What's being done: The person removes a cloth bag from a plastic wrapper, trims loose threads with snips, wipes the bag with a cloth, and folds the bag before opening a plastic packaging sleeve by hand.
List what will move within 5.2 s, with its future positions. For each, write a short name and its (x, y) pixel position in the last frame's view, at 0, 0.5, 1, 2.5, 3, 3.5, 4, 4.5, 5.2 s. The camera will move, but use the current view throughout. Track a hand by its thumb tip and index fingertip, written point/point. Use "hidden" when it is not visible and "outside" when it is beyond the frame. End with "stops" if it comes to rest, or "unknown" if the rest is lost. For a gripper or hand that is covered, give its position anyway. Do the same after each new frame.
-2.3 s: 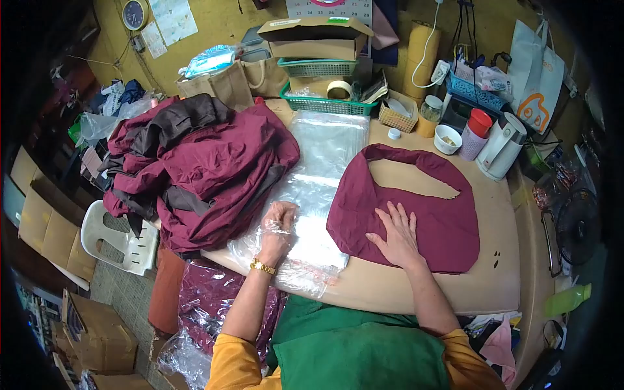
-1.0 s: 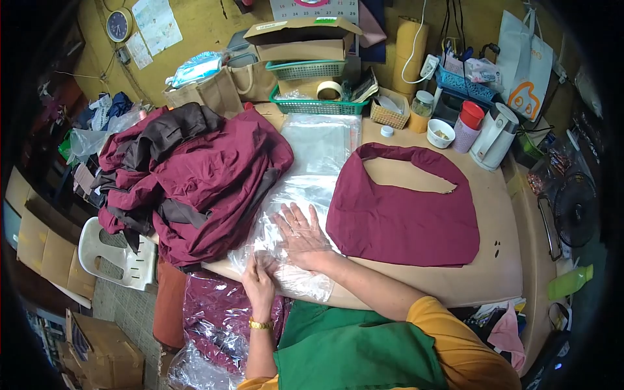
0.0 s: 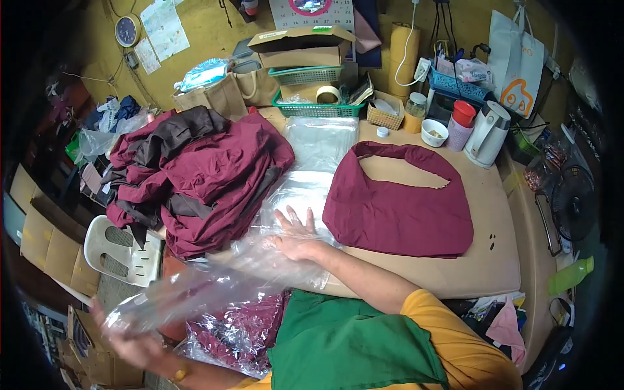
clear plastic packaging sleeve: (200, 288) (243, 299) (326, 291) (344, 293) (371, 274) (365, 272) (365, 264) (380, 260) (383, 257)
left hand: (133, 295)/(127, 281) (328, 269)/(323, 268) (374, 251)/(363, 258) (395, 274)/(387, 277) (363, 288)/(371, 277) (314, 250)/(324, 236) (298, 234)/(311, 240) (327, 264)/(331, 261) (319, 263)/(327, 259)
right hand: (272, 240)/(269, 233) (320, 254)/(305, 269) (382, 259)/(374, 245) (404, 241)/(401, 245) (446, 198)/(445, 204) (447, 258)/(449, 259) (447, 241)/(450, 251) (473, 213)/(461, 223) (467, 220)/(462, 228)

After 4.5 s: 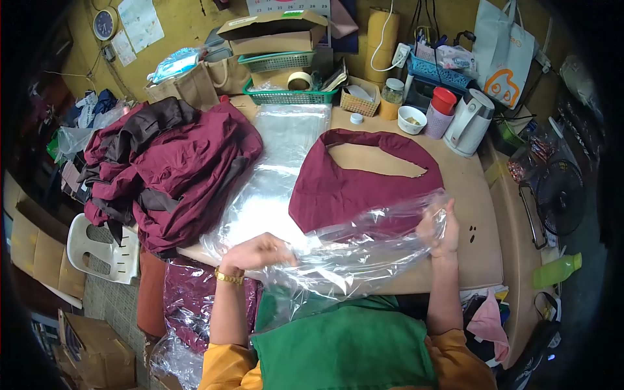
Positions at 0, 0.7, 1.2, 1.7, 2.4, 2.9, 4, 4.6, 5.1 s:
maroon cloth shoulder bag: (369, 192) (369, 192) (369, 192) (369, 192) (373, 196) (378, 205) (373, 228) (384, 264) (424, 221)
clear plastic packaging sleeve: (346, 255) (349, 252) (319, 245) (321, 250) (203, 150) (291, 159) (295, 212) (291, 209) (336, 192)
left hand: (290, 259)/(296, 256) (281, 258)/(290, 253) (237, 215)/(246, 216) (226, 219)/(239, 221) (226, 202)/(218, 185) (346, 211)/(337, 195) (289, 284)/(284, 274) (249, 248)/(249, 244) (319, 208)/(327, 166)
right hand: (450, 205)/(437, 216) (443, 214)/(437, 222) (414, 244)/(404, 254) (417, 253)/(403, 257) (384, 231)/(383, 203) (365, 245)/(381, 215) (365, 205)/(354, 181) (398, 246)/(390, 232) (463, 232)/(466, 198)

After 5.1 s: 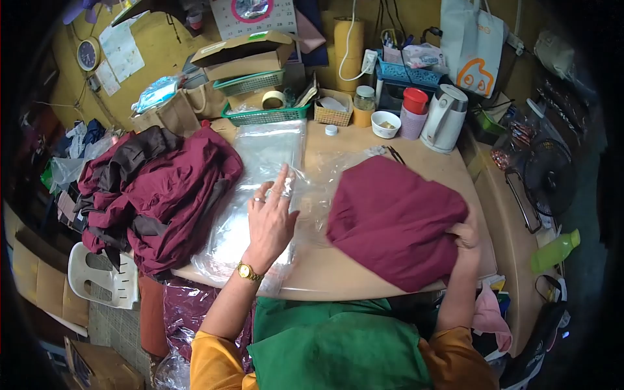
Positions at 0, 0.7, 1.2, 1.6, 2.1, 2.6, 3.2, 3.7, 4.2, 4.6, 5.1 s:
maroon cloth shoulder bag: (398, 222) (309, 200) (383, 185) (377, 197) (385, 208) (377, 214) (364, 238) (362, 233) (338, 235) (294, 187) (299, 232)
clear plastic packaging sleeve: (307, 205) (310, 201) (361, 184) (371, 208) (382, 228) (378, 228) (374, 237) (371, 235) (345, 236) (322, 192) (337, 239)
left hand: (294, 221)/(295, 181) (328, 255)/(334, 244) (331, 254)/(344, 216) (354, 296)/(383, 264) (362, 319)/(404, 291) (300, 222)/(277, 207) (291, 252)/(280, 225) (292, 254)/(284, 264) (266, 247)/(265, 261) (225, 212)/(232, 221) (263, 220)/(247, 189)
right hand: (441, 228)/(441, 195) (342, 203)/(337, 186) (361, 206)/(356, 191) (318, 227)/(315, 201) (335, 236)/(327, 215) (312, 249)/(299, 214) (360, 197)/(364, 177) (331, 197)/(331, 175) (386, 280)/(381, 258) (416, 186)/(414, 187) (399, 191)/(400, 176)

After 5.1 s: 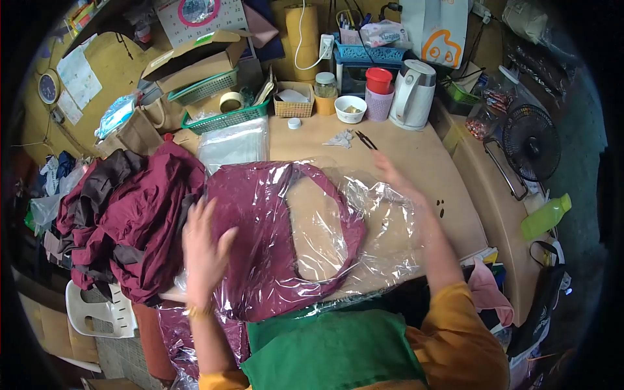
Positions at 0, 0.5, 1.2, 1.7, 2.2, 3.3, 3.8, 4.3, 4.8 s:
clear plastic packaging sleeve: (314, 239) (314, 234) (305, 238) (305, 238) (304, 238) (305, 235) (318, 234) (310, 236) (300, 235)
left hand: (232, 234)/(210, 204) (263, 226)/(244, 203) stops
right hand: (373, 178)/(372, 162) (400, 161)/(403, 155) (347, 208)/(343, 214) (368, 201)/(352, 192) (339, 196)/(323, 196) (380, 167)/(357, 169) (426, 174)/(425, 166) (435, 126)/(427, 117) (357, 201)/(355, 189)

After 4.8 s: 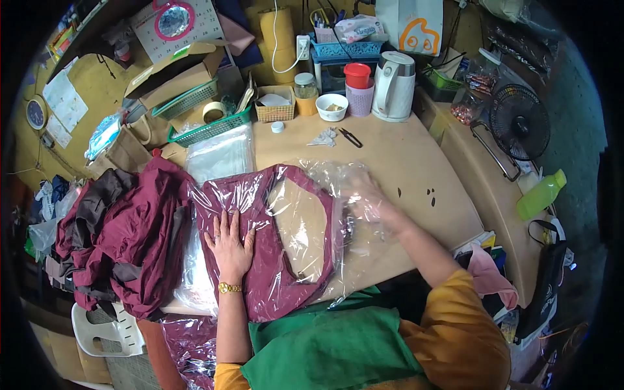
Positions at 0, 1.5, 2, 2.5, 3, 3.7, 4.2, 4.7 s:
maroon cloth shoulder bag: (263, 240) (263, 240) (250, 210) (212, 245) (248, 249) stops
clear plastic packaging sleeve: (293, 237) (298, 229) (243, 163) (253, 224) (295, 226) (274, 233) (268, 231) (264, 227)
right hand: (345, 198)/(342, 186) (366, 192)/(375, 180) (164, 52)/(168, 47) (362, 114)/(359, 97) (380, 187)/(382, 180) (367, 182)/(365, 183) (385, 155)/(386, 156) (378, 149)/(385, 147)

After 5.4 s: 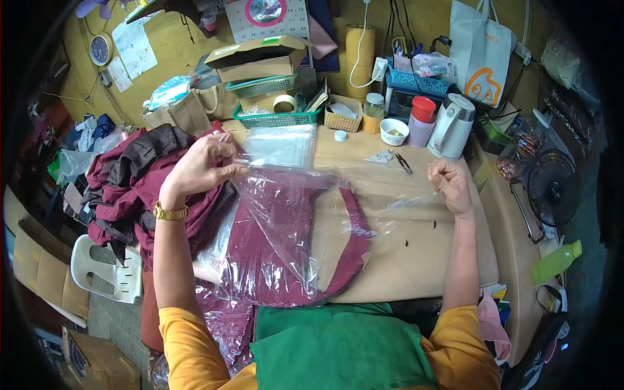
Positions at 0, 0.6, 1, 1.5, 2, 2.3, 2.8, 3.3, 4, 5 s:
clear plastic packaging sleeve: (317, 222) (312, 215) (314, 217) (310, 208) (308, 231) (310, 234) (309, 237) stops
left hand: (246, 173)/(230, 165) (205, 164)/(206, 155) (232, 145)/(212, 140) (197, 107)/(216, 100) (350, 216)/(339, 156) (335, 225)/(338, 202) (325, 229)/(336, 219) (342, 223)/(342, 221) (327, 239)/(321, 237) (345, 232)/(343, 229)
right hand: (430, 178)/(434, 179) (428, 183)/(437, 180) (433, 185)/(441, 183) (452, 158)/(447, 156) (340, 200)/(342, 200) (365, 185)/(365, 187) (344, 198)/(345, 191) (354, 192)/(330, 196) (350, 219)/(354, 211) (358, 240)/(356, 232)

